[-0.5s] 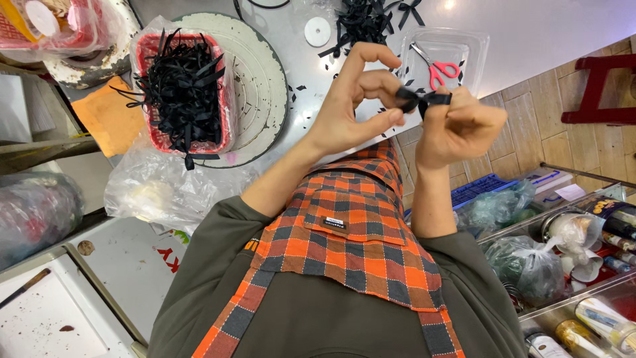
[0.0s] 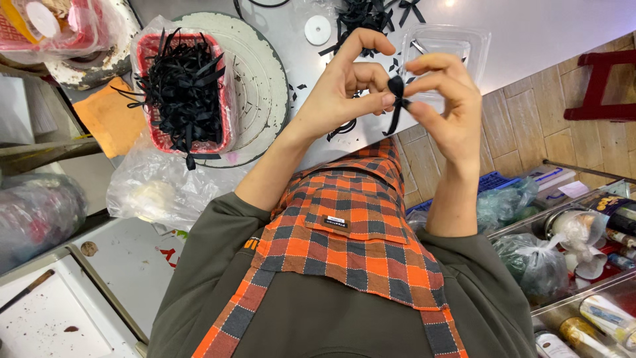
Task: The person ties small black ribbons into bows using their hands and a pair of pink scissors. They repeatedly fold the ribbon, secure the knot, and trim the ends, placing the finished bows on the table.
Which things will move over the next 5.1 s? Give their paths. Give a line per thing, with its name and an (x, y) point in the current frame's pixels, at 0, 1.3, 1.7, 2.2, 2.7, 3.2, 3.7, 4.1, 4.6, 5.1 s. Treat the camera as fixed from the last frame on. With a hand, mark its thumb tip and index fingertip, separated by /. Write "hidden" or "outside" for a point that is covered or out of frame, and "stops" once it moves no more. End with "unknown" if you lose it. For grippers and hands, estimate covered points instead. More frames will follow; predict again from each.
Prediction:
pink-handled scissors: (427, 60) (432, 67) (427, 101) (407, 121) (428, 97) (427, 74) stops
black ribbon bow: (399, 100) (399, 63) (390, 45) (402, 57) (373, 30) hidden hidden hidden hidden hidden
black ribbon strip: hidden hidden hidden hidden (380, 98) (369, 88) (402, 82) (399, 102) (417, 99) (414, 91)
left hand: (390, 102)/(388, 56) (390, 96)/(399, 78) (385, 90)/(394, 54) (390, 107)/(405, 68) (374, 49)/(380, 14) (370, 69)/(364, 36) (387, 93)/(382, 50) (386, 100)/(388, 66) (387, 102)/(390, 98) (396, 94)/(403, 86)
right hand: (413, 103)/(414, 92) (445, 75)/(445, 58) (428, 126)/(421, 100) (409, 150)/(404, 120) (419, 119)/(422, 96) (427, 88)/(431, 82) (420, 68)/(420, 73) (424, 89)/(421, 80) (445, 96)/(436, 100) (433, 100)/(432, 93)

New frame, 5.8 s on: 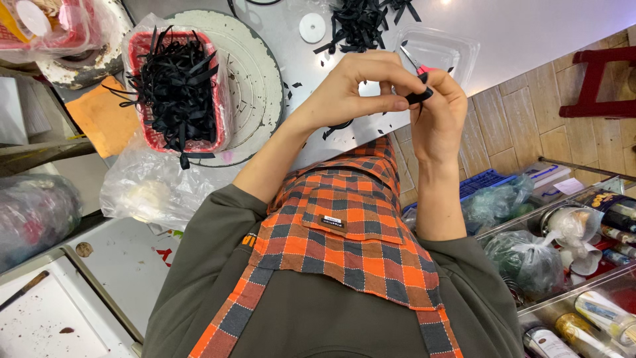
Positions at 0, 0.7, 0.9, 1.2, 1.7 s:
black ribbon strip: (418, 94) (407, 101) (407, 101) (404, 101) (407, 91)
left hand: (405, 109)/(417, 91) (401, 117)/(412, 87) (400, 102)/(393, 67) (397, 91)/(387, 60) (401, 89)/(405, 81)
right hand: (427, 86)/(420, 85) (409, 104)/(407, 94) (419, 99)/(414, 96) (406, 108)/(416, 97) (411, 90)/(422, 88)

